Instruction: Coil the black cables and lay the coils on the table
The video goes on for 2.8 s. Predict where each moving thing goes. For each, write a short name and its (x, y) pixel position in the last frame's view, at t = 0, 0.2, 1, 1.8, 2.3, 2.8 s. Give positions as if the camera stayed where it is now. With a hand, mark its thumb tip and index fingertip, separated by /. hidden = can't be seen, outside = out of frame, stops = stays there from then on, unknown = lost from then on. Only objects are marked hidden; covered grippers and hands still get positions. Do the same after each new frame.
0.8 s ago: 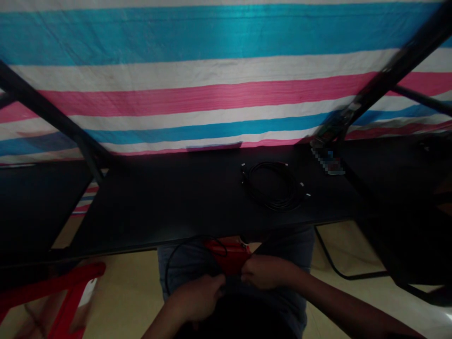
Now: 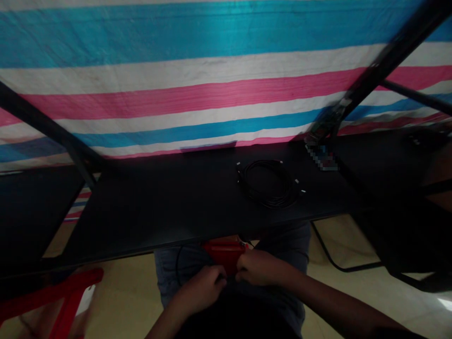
black cable: (212, 271) (226, 280) (228, 270) (225, 265) (222, 279) (222, 277)
left hand: (222, 283)/(227, 285) (218, 283)/(225, 287) (224, 269)/(228, 278) (212, 273)/(215, 284) (212, 288)/(213, 297) (216, 277)/(217, 286)
right hand: (238, 279)/(241, 281) (239, 278)/(242, 282) (235, 268)/(237, 271) (240, 259)/(243, 262) (231, 283)/(232, 283) (229, 281)/(229, 282)

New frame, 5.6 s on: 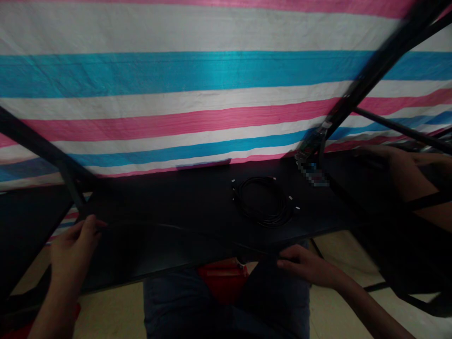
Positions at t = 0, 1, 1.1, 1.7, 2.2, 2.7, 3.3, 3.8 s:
black cable: (191, 233) (189, 227) (191, 227) (232, 270) (212, 244) (234, 274) (214, 257) (213, 257)
left hand: (100, 217)/(107, 224) (199, 238)/(205, 258) (206, 243)/(211, 258) (224, 271)/(225, 254) (178, 218)/(179, 219) (242, 255)/(241, 260) (181, 245)/(184, 244) (168, 226)/(167, 243)
right hand: (274, 262)/(291, 274) (213, 266)/(211, 252) (216, 257)/(218, 258) (224, 271)/(238, 279) (244, 241)/(252, 248) (235, 267)/(240, 270) (248, 239)/(248, 250) (249, 244)/(250, 253)

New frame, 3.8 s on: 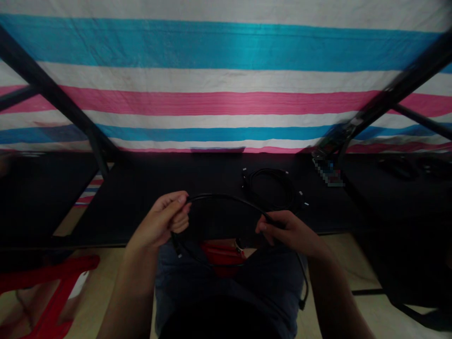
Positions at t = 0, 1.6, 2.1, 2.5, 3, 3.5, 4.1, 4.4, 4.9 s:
black cable: (222, 231) (165, 245) (156, 252) (163, 228) (213, 247) (202, 244) (229, 221) (238, 209) (252, 202)
right hand: (256, 226)/(256, 234) outside/(120, 330) unknown

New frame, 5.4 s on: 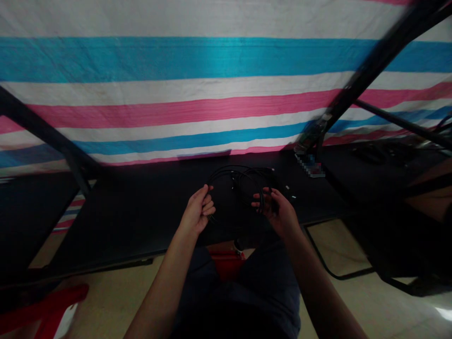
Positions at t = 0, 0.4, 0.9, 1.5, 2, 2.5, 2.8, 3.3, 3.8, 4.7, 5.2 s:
black cable: (239, 198) (255, 190) (261, 187) (247, 185) (229, 192) (222, 190) (192, 196) (169, 204) (167, 200) stops
bundle of coiled black cables: (258, 189) (258, 189) (262, 187) (248, 186) (228, 193) (220, 191) (190, 198) (168, 204) (166, 201) (165, 196) (165, 196)
left hand: (209, 183)/(213, 189) (233, 184)/(234, 185) (247, 187)/(242, 175) (231, 193)/(229, 175) (204, 187)/(196, 180) (203, 190)/(203, 178) (172, 193)/(166, 186) (154, 215)/(130, 211) (158, 211)/(149, 202) (160, 217)/(152, 207) (190, 210)/(186, 199)
right hand: (268, 193)/(266, 191) (272, 195)/(277, 188) (280, 191)/(284, 184) (261, 187)/(264, 177) (263, 208)/(273, 200) (238, 187)/(243, 178) (209, 197)/(218, 185) (197, 210)/(198, 197) (189, 205)/(188, 193) (201, 199)/(204, 187) unknown

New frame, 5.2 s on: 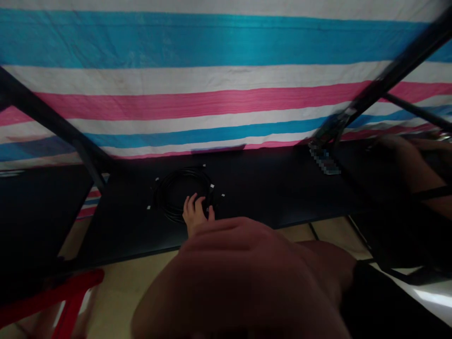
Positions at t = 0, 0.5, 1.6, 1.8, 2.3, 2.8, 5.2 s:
black cable: (184, 193) (184, 193) (215, 194) (218, 201) (221, 211) (221, 225) (161, 217)
left hand: (209, 206)/(204, 195) (209, 198)/(205, 193) (222, 217)/(225, 212) (219, 200)/(212, 183) (227, 196)/(217, 208) (230, 201)/(220, 222) (174, 205)/(157, 204)

